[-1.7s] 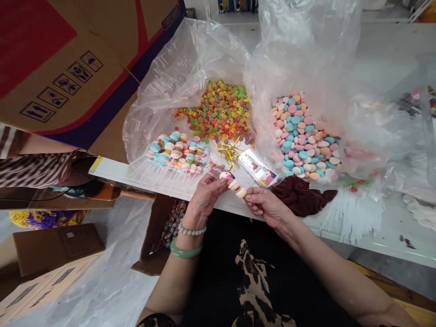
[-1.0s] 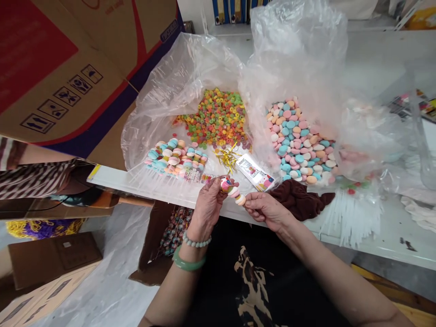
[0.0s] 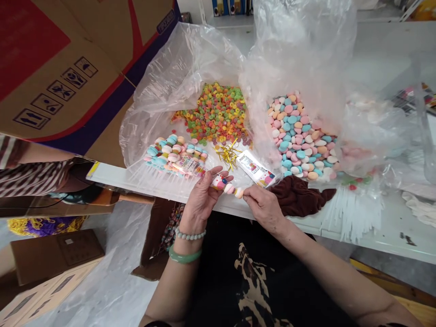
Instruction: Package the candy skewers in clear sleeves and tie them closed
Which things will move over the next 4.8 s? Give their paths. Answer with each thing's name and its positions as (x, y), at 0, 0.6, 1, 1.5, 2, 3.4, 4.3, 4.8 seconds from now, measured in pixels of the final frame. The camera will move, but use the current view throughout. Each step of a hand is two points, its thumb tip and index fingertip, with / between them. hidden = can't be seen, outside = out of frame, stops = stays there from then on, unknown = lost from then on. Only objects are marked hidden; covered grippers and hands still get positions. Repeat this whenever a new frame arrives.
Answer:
pink and peach marshmallow skewer: (228, 188) (236, 184) (237, 186) (238, 187) (239, 186) (232, 184) (231, 182) (229, 186)
clear printed sleeve: (202, 174) (218, 174) (220, 174) (222, 174) (224, 175) (222, 174) (221, 171) (215, 178)
left hand: (212, 172)/(220, 169) (227, 173)/(234, 175) (233, 175)/(240, 178) (234, 177)/(243, 181) (236, 180)/(242, 179) (231, 178)/(236, 180) (221, 177)/(229, 184) (222, 175)/(222, 178)
right hand: (245, 196)/(243, 200) (244, 193)/(243, 189) (247, 196)/(238, 192) (249, 192)/(242, 193) (246, 190)/(245, 194) (244, 196)/(244, 198) (244, 196)/(247, 198) (247, 198)/(243, 199)

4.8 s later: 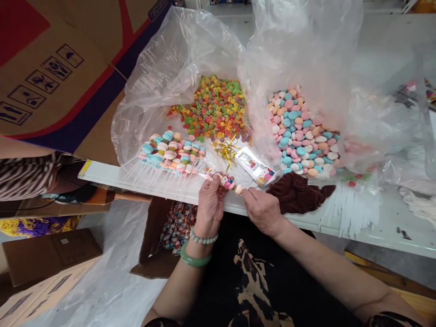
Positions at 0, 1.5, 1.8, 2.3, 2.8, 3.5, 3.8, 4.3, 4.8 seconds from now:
pink and peach marshmallow skewer: (228, 183) (227, 181) (234, 175) (232, 177) (226, 179) (228, 182) (228, 183) (232, 178) (229, 177)
clear printed sleeve: (214, 176) (216, 176) (227, 168) (224, 168) (217, 174) (220, 173) (222, 174) (224, 173) (223, 171)
left hand: (221, 173)/(221, 176) (233, 179)/(227, 171) (236, 180)/(232, 174) (228, 184)/(229, 179) (233, 190)/(234, 193) (218, 166)/(223, 166) (225, 170)/(229, 170) (237, 179)/(230, 170) (238, 180)/(236, 173)
right hand: (247, 196)/(242, 197) (241, 191)/(241, 195) (244, 188)/(244, 190) (244, 189)/(245, 191) (241, 190)/(240, 192) (240, 191)/(241, 196) (237, 192)/(240, 198) (243, 191)/(244, 198) (238, 189)/(243, 195)

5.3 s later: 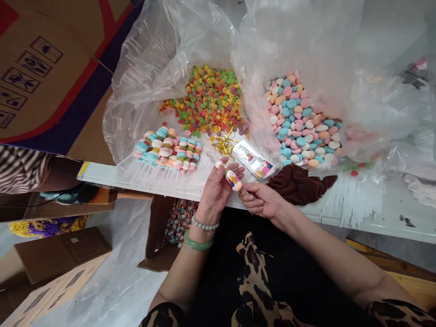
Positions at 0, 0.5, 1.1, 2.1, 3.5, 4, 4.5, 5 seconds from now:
pink and peach marshmallow skewer: (229, 175) (228, 177) (226, 175) (236, 153) (233, 157) (222, 164) (229, 159) (232, 160)
clear printed sleeve: (223, 168) (220, 170) (219, 169) (229, 146) (224, 149) (214, 159) (222, 152) (224, 153)
left hand: (222, 163)/(226, 161) (221, 164)/(224, 163) (234, 171)/(226, 164) (241, 169)/(240, 166) (242, 172)/(241, 177) (214, 151)/(221, 151) (222, 150)/(234, 155) (230, 154)/(232, 148)
right hand: (238, 184)/(245, 193) (238, 186)/(243, 190) (237, 188)/(243, 193) (252, 175)/(253, 182) (246, 163)/(250, 173) (242, 178)/(237, 180) (242, 175)/(236, 173) (239, 169)/(239, 177)

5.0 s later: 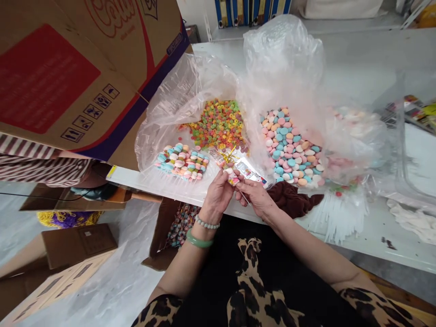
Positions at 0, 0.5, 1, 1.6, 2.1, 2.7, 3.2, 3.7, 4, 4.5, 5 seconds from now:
pink and peach marshmallow skewer: (231, 175) (230, 176) (228, 171) (227, 173) (220, 174) (222, 172) (218, 174) (204, 189) (212, 202) (219, 182) (206, 170)
clear printed sleeve: (225, 169) (225, 172) (225, 164) (223, 169) (216, 170) (218, 169) (215, 172) (200, 188) (207, 200) (219, 178) (206, 167)
left hand: (229, 170)/(232, 165) (231, 171)/(231, 172) (234, 177)/(236, 185) (232, 178)/(232, 182) (232, 176)/(233, 182) (230, 169)/(238, 173) (227, 176)/(231, 179) (228, 195)/(232, 196) (228, 208)/(235, 201) (223, 192)/(226, 204) (204, 181)/(205, 189)

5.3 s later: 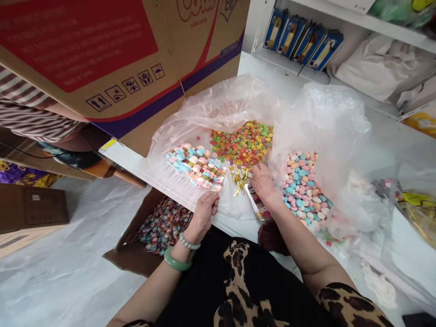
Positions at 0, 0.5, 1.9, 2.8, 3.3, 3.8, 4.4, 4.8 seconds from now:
pink and peach marshmallow skewer: (218, 183) (226, 183) (249, 223) (213, 236) (164, 249) hidden hidden hidden
clear printed sleeve: (219, 180) (227, 180) (249, 223) (213, 236) (164, 249) hidden hidden hidden
small pink marshmallow: hidden hidden hidden hidden hidden hidden (211, 201) (178, 205)
left hand: (219, 194)/(217, 200) (225, 194)/(222, 199) (235, 223)/(232, 224) (225, 220)/(225, 230) (179, 248)/(178, 245) (201, 215)/(202, 222) (214, 202)/(215, 192) (180, 206)/(182, 202)
right hand: (257, 174)/(252, 173) (262, 179)/(256, 182) unknown

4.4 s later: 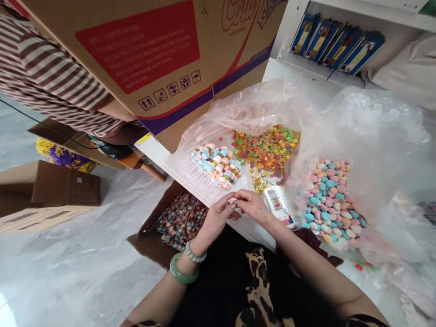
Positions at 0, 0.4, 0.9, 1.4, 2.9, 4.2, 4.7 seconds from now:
pink, blue and white marshmallow skewer: (234, 173) (231, 177) (234, 180) (245, 211) (238, 209) hidden (296, 233)
small pink marshmallow: (232, 202) (201, 202) (208, 204) (233, 199) (236, 202) hidden (298, 224)
dark brown cloth: (315, 245) (315, 245) (315, 245) (315, 245) (315, 245) (302, 247) (305, 249)
left hand: (236, 204)/(236, 194) (204, 203)/(204, 199) (212, 203)/(213, 200) (236, 198)/(235, 193) (239, 197)/(237, 199) (282, 247)/(277, 244) (277, 249)/(277, 250)
right hand: (235, 198)/(235, 201) (219, 194)/(220, 193) (228, 199)/(233, 204) (258, 227)/(262, 238) (247, 226)/(245, 228) unknown

